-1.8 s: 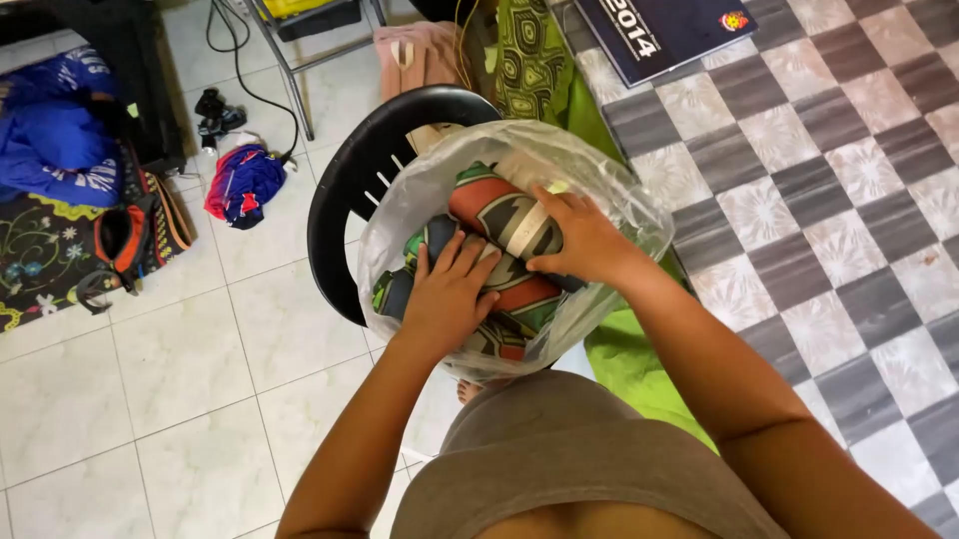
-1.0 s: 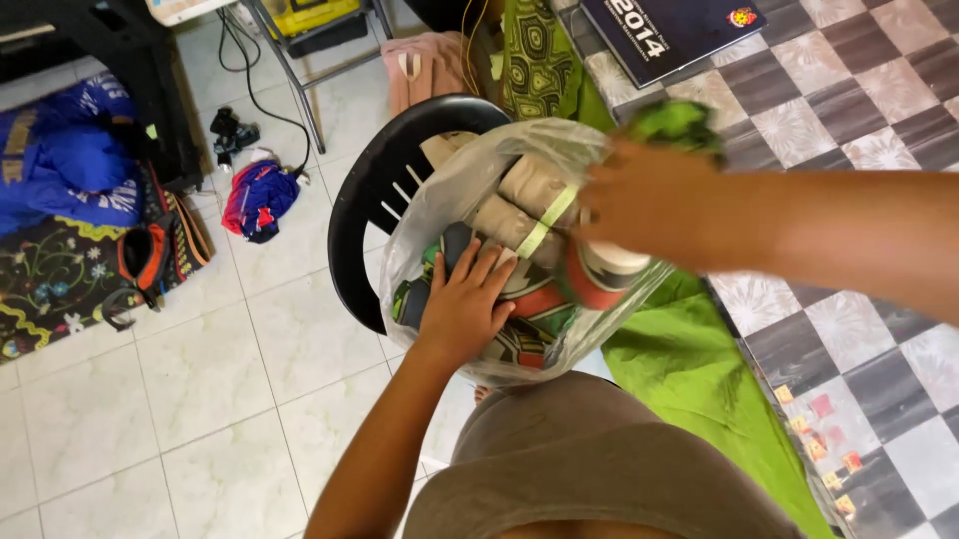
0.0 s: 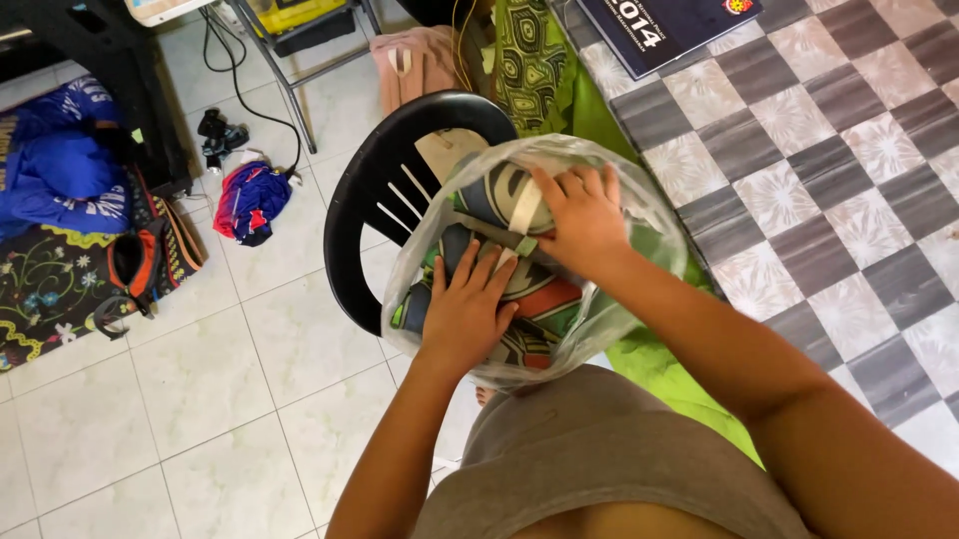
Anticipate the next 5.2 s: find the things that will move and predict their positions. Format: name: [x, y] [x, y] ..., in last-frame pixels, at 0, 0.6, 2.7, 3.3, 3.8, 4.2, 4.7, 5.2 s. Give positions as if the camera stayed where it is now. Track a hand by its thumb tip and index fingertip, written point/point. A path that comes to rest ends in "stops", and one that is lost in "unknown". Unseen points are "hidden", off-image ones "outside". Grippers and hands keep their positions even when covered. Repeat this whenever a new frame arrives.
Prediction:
clear plastic bag: [527, 262] [527, 262] [527, 262] [527, 262] [527, 262] [506, 273] [536, 268] [542, 271]
rolled patterned cloth with a band: [532, 207] [541, 221] hidden [552, 243] stops
rolled patterned cloth with a band: hidden hidden [852, 173] [675, 179] [565, 178] [564, 180] [558, 176] [612, 193]
left hand: [515, 303]/[514, 260] [565, 224]/[566, 194] unknown
right hand: [542, 243]/[538, 169] [548, 269]/[544, 213] [841, 136]/[871, 141] [712, 175]/[730, 126] [555, 221]/[574, 127] [556, 226]/[574, 135] [534, 207]/[564, 149] [623, 170]/[679, 102]

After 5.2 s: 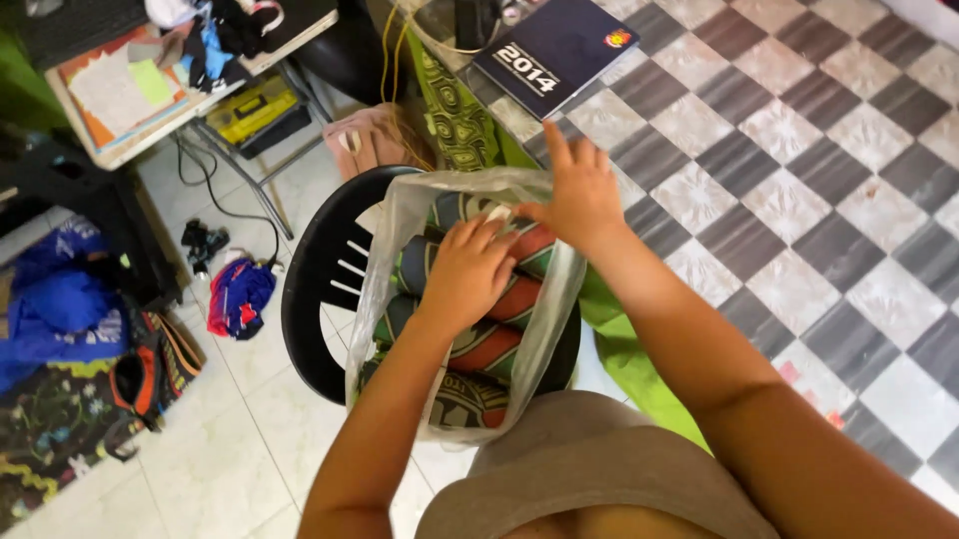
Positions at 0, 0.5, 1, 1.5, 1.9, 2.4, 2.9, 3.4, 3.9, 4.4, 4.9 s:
clear plastic bag: [465, 307] [451, 288] [503, 261] [474, 264] [466, 278] [465, 275] [462, 271] [470, 298] [462, 316] [468, 320] [455, 280]
left hand: [511, 256]/[515, 241] [519, 280]/[528, 253] [514, 279]/[525, 242] [515, 331]/[515, 284] [384, 398]/[315, 376] [336, 410]/[338, 406] [330, 403]/[327, 398] [281, 471]/[255, 451] [383, 532]/[384, 519] [544, 330]/[529, 276] [510, 284]/[489, 260]
right hand: [517, 205]/[546, 142] [504, 166]/[495, 160] [544, 71]/[537, 75] [527, 316]/[549, 322] [513, 388]/[502, 384] [403, 412]/[365, 385] [466, 424]/[408, 376] [574, 295]/[536, 256] [534, 227]/[508, 197] [443, 229]/[447, 224] [515, 248]/[504, 242]

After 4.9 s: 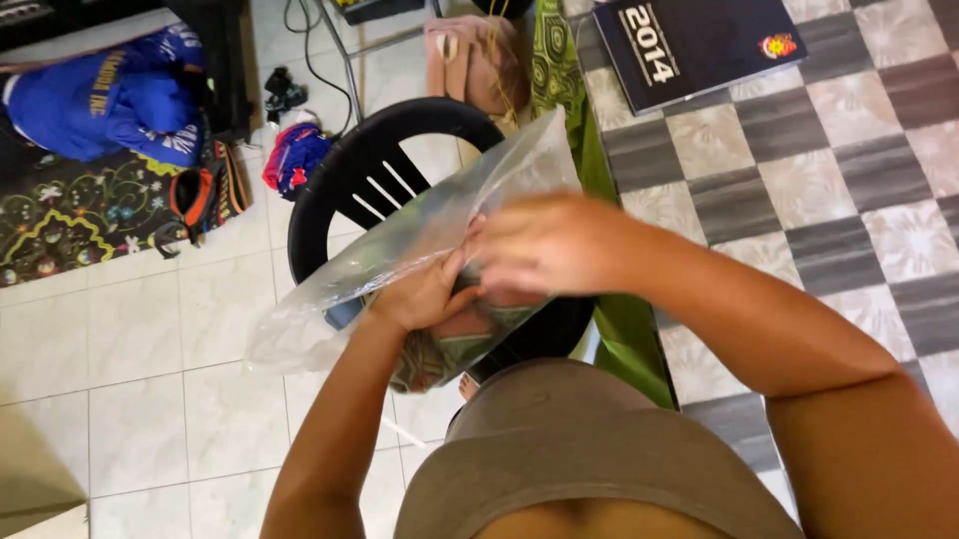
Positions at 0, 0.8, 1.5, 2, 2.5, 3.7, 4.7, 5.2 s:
clear plastic bag: [435, 262] [462, 278] [450, 270] [458, 270] [459, 279] [464, 252] [452, 248] [443, 266]
navy 2014 book: [698, 45] [698, 45] [698, 45] [698, 45] [698, 29] [741, 47] stops
left hand: [487, 291]/[481, 255] [384, 332]/[383, 300] [485, 343]/[489, 289] [489, 337]/[490, 284] [487, 335]/[488, 280] [467, 336]/[478, 281] [465, 304]/[469, 256] [469, 309]/[476, 269]
right hand: [482, 272]/[477, 260] [506, 219]/[493, 183] [508, 198]/[514, 148] [622, 223]/[603, 219] [622, 103]/[630, 70] [615, 101]/[612, 78] [598, 118]/[587, 109] [606, 131]/[597, 120]

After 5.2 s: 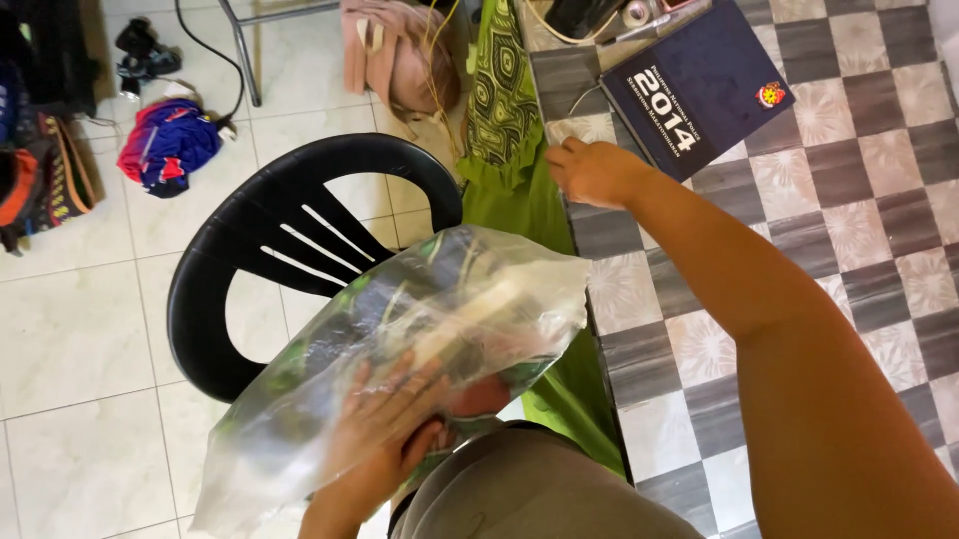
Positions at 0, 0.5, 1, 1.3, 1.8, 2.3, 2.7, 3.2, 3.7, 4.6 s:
clear plastic bag: [405, 367] [413, 400] [422, 429] [422, 429] [422, 429] [416, 437] [410, 391] [405, 449] [400, 440] [410, 422]
small piece of clear tape: [556, 154] [594, 218] [549, 432] [568, 470] outside [543, 476] [578, 395] [618, 300] [697, 249] [618, 292]
left hand: [443, 429]/[452, 383] outside/[496, 503] [555, 432]/[550, 420] [584, 509]/[582, 495] outside outside/[415, 465] outside/[446, 480] outside outside outside
right hand: [573, 187]/[564, 174] [600, 204]/[590, 207] [588, 403]/[561, 400] [567, 435]/[529, 485] [554, 513]/[484, 530] [587, 458]/[581, 451] [537, 333]/[589, 309] [556, 320]/[622, 311] [619, 285]/[681, 279] [620, 324]/[630, 308]

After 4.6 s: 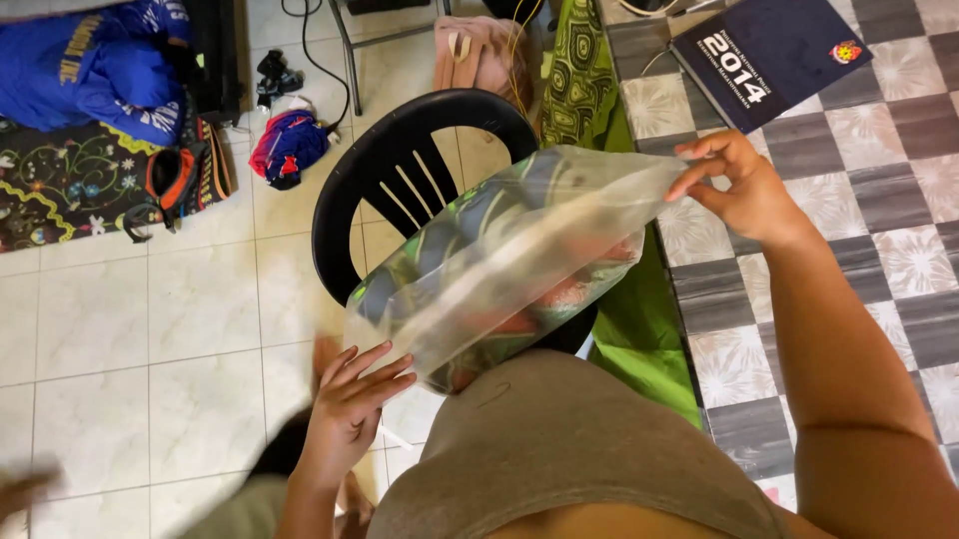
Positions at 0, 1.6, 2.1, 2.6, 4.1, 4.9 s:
clear plastic bag: [502, 266] [531, 279] outside hidden [464, 235] [481, 243]
left hand: [375, 389]/[414, 379] [557, 374]/[573, 305] outside unknown
right hand: [687, 187]/[696, 159] [686, 350]/[727, 348] outside outside [375, 317]/[415, 325] [357, 353]/[394, 373]

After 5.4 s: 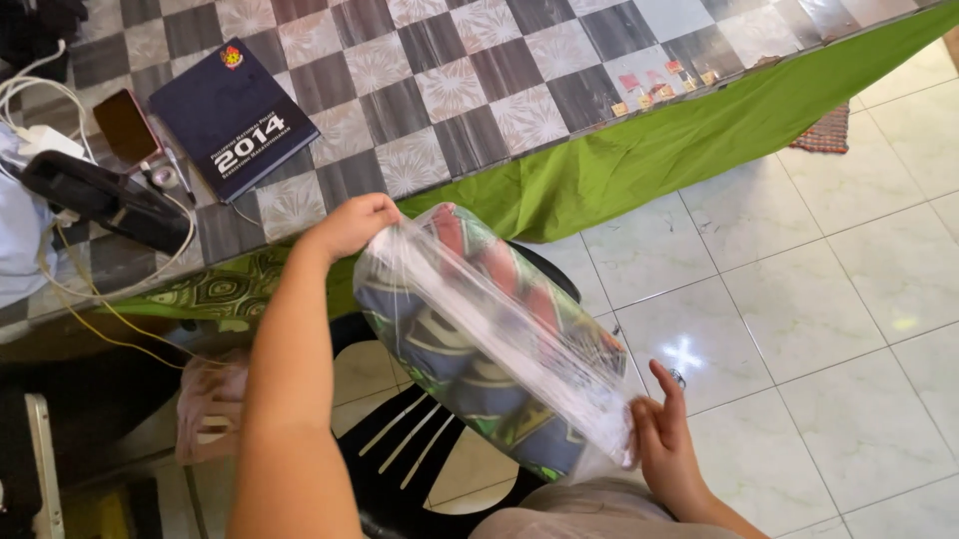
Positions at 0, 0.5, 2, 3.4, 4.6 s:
left hand: [399, 213]/[399, 227] [341, 207]/[341, 201] [611, 357]/[545, 332] [602, 319]/[555, 299] [560, 301]/[547, 314]
right hand: [640, 410]/[652, 365] [614, 404]/[630, 356] [486, 234]/[467, 172] [540, 289]/[543, 274] [538, 245]/[537, 247]

